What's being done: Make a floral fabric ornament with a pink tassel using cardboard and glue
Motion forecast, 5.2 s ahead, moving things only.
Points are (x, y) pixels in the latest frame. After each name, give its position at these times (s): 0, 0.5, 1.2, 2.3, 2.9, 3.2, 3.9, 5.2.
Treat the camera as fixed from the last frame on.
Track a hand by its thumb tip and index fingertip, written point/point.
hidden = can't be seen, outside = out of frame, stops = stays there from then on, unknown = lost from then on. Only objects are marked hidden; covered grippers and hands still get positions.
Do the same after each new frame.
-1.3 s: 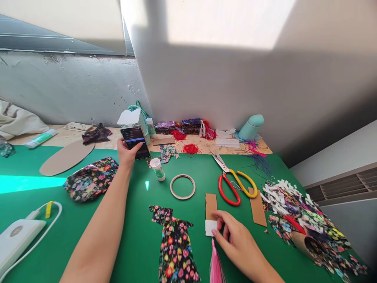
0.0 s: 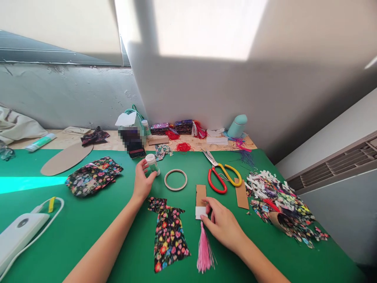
green and white glue stick: (153, 164) (152, 164) (200, 196) (219, 194) (210, 203) (208, 202) (205, 207) (215, 195)
white glue stick cap: (156, 173) (165, 181) (183, 196) (155, 176) stops
left hand: (156, 170)/(148, 160) (161, 172)/(157, 168) (186, 199)/(193, 184) (159, 178)/(155, 167) (200, 214)/(204, 206) (206, 212)/(208, 204) (208, 218)/(205, 209) (221, 253)/(209, 218)
right hand: (204, 215)/(201, 203) (204, 216)/(201, 202) (199, 211)/(201, 196) (222, 193)/(220, 184) (217, 194)/(212, 185) (216, 196)/(212, 183) (213, 190)/(210, 189) (207, 185)/(212, 190)

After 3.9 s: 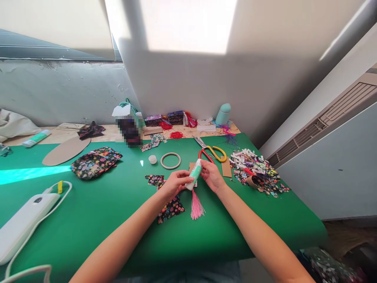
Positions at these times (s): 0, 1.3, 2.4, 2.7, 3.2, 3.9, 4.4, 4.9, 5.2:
green and white glue stick: (194, 174) (201, 162) (194, 164) (193, 164) (192, 157) (191, 155) (192, 156) stops
left hand: (196, 179)/(194, 176) (208, 208)/(199, 186) (206, 205)/(199, 187) (206, 205)/(199, 186) (207, 205)/(199, 187) (207, 206)/(199, 186) (206, 204)/(199, 186) stops
right hand: (200, 160)/(198, 162) (194, 155)/(199, 160) (184, 162)/(190, 165) (184, 163)/(189, 166) (185, 160)/(190, 163) stops

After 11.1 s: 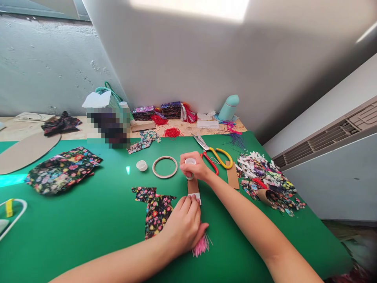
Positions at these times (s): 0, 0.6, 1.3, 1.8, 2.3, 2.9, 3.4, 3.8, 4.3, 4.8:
green and white glue stick: (190, 167) (194, 168) (193, 168) (194, 168) (191, 166) (196, 168) (196, 173) stops
right hand: (179, 167)/(185, 170) (183, 168)/(189, 170) (183, 169)/(190, 172) (183, 168)/(189, 170) (190, 174)/(187, 167) (197, 175)/(193, 168) (196, 181)/(192, 170) (198, 183)/(193, 173) (199, 184)/(193, 175) (198, 181)/(193, 173)

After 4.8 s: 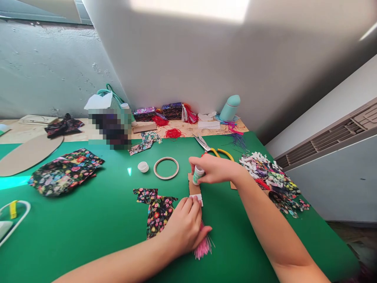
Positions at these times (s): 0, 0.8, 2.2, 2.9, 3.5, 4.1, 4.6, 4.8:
green and white glue stick: (198, 175) (200, 175) (198, 173) (198, 181) (195, 178) (195, 181) (193, 179) (194, 184)
right hand: (199, 182)/(194, 174) (201, 183)/(195, 175) (201, 180)/(194, 174) (202, 185)/(193, 181) (202, 182)/(192, 181) (199, 187)/(190, 182) (198, 185)/(189, 181) (198, 190)/(190, 185)

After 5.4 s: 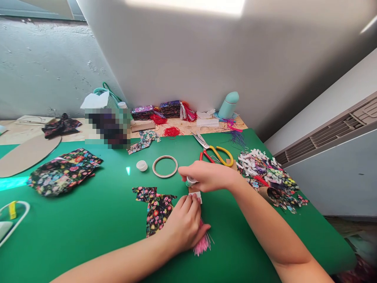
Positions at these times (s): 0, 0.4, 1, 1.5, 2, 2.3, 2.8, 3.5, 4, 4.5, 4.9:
green and white glue stick: (191, 181) (192, 185) (192, 179) (194, 181) (193, 185) (195, 188) (197, 187) (194, 186) (195, 189) stops
right hand: (195, 187)/(187, 185) (197, 189)/(188, 188) (190, 188)/(183, 175) (192, 190)/(185, 172) (195, 191)/(182, 179) (199, 193)/(184, 183) (199, 192)/(185, 182) (196, 192)/(184, 181) (198, 192)/(184, 184) (200, 193)/(184, 184) (199, 192)/(183, 187)

